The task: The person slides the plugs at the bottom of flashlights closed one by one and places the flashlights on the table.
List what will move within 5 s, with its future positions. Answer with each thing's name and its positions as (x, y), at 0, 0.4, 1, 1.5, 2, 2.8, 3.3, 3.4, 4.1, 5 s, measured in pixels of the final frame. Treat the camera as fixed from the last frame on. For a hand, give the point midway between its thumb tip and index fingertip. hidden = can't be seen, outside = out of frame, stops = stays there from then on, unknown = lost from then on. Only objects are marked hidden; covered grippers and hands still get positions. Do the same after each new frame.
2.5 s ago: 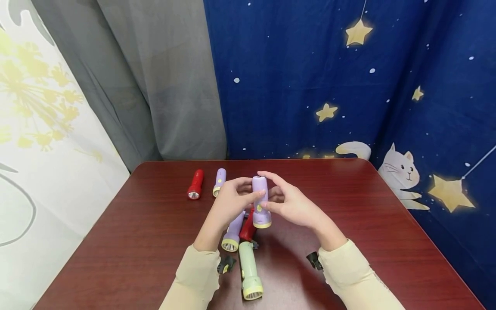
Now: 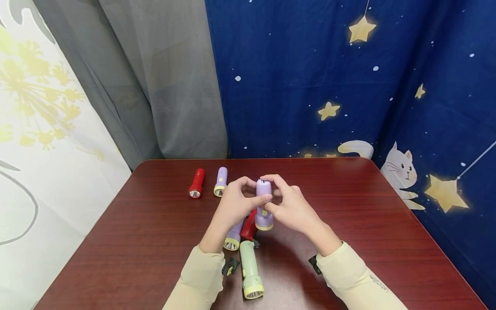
purple flashlight with yellow rim: (264, 205) (265, 205) (266, 204) (265, 203) (265, 202) (264, 202) (265, 201) (264, 198) (267, 193) (262, 184)
left hand: (261, 193) (262, 193) (262, 192) (261, 191) (262, 191) (262, 190) (262, 189) (261, 186) (263, 187) (258, 177)
right hand: (257, 192) (259, 193) (260, 193) (258, 192) (260, 192) (259, 191) (261, 189) (260, 186) (261, 180) (265, 179)

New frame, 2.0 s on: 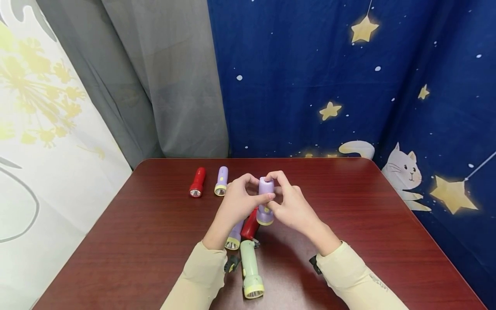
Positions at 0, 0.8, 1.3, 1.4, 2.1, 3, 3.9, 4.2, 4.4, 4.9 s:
purple flashlight with yellow rim: (266, 201) (265, 201) (267, 200) (265, 197) (268, 192) (263, 184) (249, 168) (248, 172) stops
left hand: (263, 191) (263, 190) (263, 188) (262, 186) (264, 187) (259, 177) (247, 165) (245, 170) stops
right hand: (261, 192) (260, 191) (262, 189) (261, 186) (262, 180) (266, 179) (254, 198) (253, 201) stops

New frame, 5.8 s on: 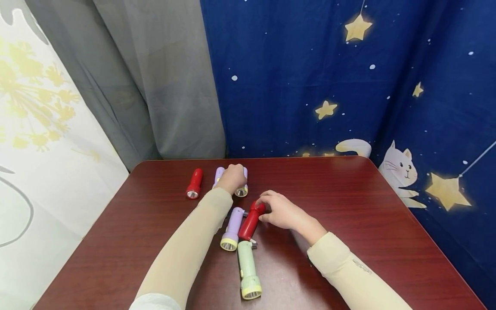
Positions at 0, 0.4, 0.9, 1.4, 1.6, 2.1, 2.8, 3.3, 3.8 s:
red flashlight: (251, 221) (251, 219) (257, 221) (262, 219) (267, 216) (273, 188) (273, 168) (268, 173) (264, 175)
left hand: (238, 178) (237, 176) (236, 175) (247, 170) (252, 170) (258, 174) (263, 172) (261, 169) (257, 169)
right hand: (254, 214) (251, 219) (256, 221) (263, 222) (268, 218) (275, 193) (271, 174) (265, 183) (265, 182)

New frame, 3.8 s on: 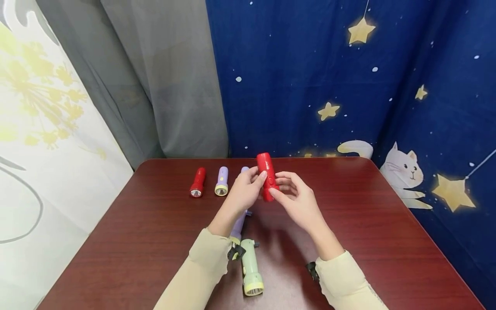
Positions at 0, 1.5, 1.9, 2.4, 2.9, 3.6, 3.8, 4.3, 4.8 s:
red flashlight: (267, 177) (270, 195) (268, 196) (267, 197) stops
left hand: (261, 171) (264, 188) (264, 190) (262, 190) stops
right hand: (269, 184) (265, 182) (265, 183) (262, 183) (259, 184) (259, 185) stops

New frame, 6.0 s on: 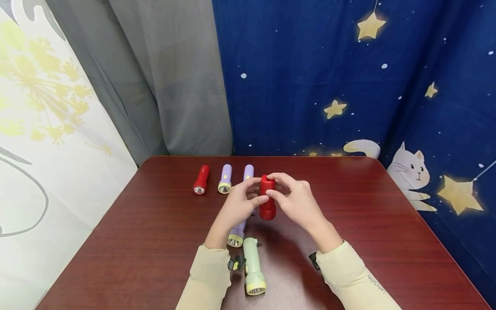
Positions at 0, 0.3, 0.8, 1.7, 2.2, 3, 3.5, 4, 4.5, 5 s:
red flashlight: (267, 197) (268, 197) (268, 196) (255, 184) (258, 189) (258, 183) (265, 172) (266, 175) (268, 179) (266, 180)
left hand: (262, 189) (263, 190) (261, 186) (246, 175) (248, 179) (247, 178) (244, 194) (239, 209) (237, 217) (238, 221)
right hand: (263, 185) (264, 187) (264, 182) (249, 197) (250, 203) (252, 189) (258, 174) (259, 175) (261, 178) (261, 180)

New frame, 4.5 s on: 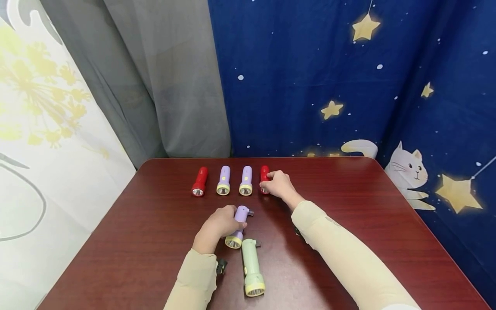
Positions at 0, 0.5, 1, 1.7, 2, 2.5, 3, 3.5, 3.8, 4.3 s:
purple flashlight with yellow rim: (237, 227) (237, 226) (237, 226) (237, 226) (236, 223) (244, 196) (248, 187) (258, 189) (264, 191) (268, 196)
left hand: (236, 218) (236, 222) (236, 222) (235, 223) (233, 218) (238, 190) (241, 179) (250, 185) (254, 184) (260, 185)

